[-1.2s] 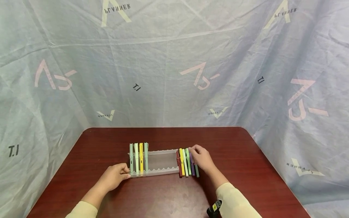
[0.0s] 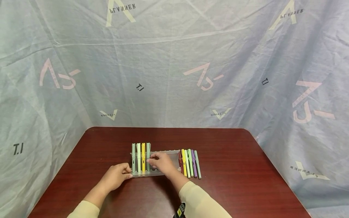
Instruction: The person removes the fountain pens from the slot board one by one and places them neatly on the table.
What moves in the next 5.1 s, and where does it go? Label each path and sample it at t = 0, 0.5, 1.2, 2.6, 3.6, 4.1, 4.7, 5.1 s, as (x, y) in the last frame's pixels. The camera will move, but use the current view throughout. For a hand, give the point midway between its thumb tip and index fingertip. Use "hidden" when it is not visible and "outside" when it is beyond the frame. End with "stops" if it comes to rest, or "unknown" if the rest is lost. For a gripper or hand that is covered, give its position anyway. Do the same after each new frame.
sage green fountain pen: (148, 157) (150, 155) (157, 160) (174, 159) (191, 157) (197, 157) (202, 162) (201, 163)
right hand: (150, 160) (151, 156) (158, 160) (176, 159) (192, 156) (199, 156) (204, 161) (202, 163)

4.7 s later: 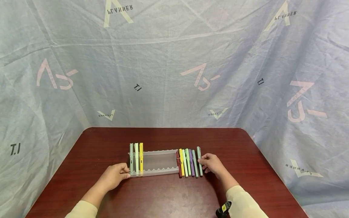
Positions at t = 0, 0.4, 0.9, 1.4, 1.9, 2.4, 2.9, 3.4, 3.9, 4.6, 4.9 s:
yellow fountain pen: (141, 157) (141, 157) (141, 157) (141, 157) (141, 157) (141, 157) (141, 157) (142, 156) (143, 159) (154, 158) (158, 158)
right hand: (201, 160) (200, 162) (201, 161) (201, 162) (196, 154) (156, 159) (143, 160) (144, 160) (144, 161) (155, 161) (159, 161)

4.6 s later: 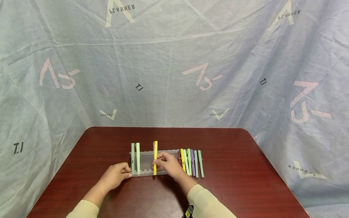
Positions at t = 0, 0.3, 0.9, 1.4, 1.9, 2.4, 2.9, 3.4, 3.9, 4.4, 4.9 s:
yellow fountain pen: (155, 158) (159, 158) (167, 158) (174, 156) (181, 155) (188, 155) (195, 155) (200, 155) (207, 156) (207, 162) (204, 164)
right hand: (156, 161) (160, 161) (168, 160) (175, 159) (183, 157) (189, 157) (195, 157) (202, 157) (208, 157) (207, 163) (206, 164)

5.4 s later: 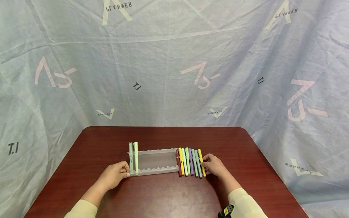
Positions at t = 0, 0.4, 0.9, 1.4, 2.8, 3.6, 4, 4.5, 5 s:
pale whitish-green fountain pen: (136, 157) (136, 157) (136, 157) (136, 157) (136, 157) (139, 159) (143, 160) (148, 160) (153, 160)
right hand: (204, 163) (204, 162) (205, 156) (184, 154) (137, 161) (139, 161) (143, 161) (148, 161) (153, 160)

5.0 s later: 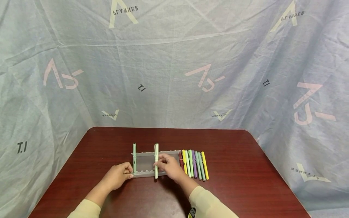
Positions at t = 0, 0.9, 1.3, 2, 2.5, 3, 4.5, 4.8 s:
pale whitish-green fountain pen: (156, 161) (167, 160) (172, 160) (181, 159) (189, 158) (196, 158) (211, 164) (210, 165)
right hand: (156, 162) (168, 160) (172, 160) (181, 158) (190, 157) (196, 157) (212, 162) (210, 163)

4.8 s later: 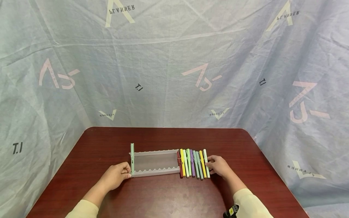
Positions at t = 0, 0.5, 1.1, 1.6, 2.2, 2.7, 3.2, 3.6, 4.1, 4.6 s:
mint green fountain pen: (133, 159) (133, 159) (133, 159) (133, 159) (133, 159) (132, 159) (135, 155) (142, 157) (149, 157) (155, 156)
right hand: (208, 161) (208, 159) (190, 151) (163, 156) (138, 161) (133, 163) (135, 157) (142, 160) (150, 159) (156, 159)

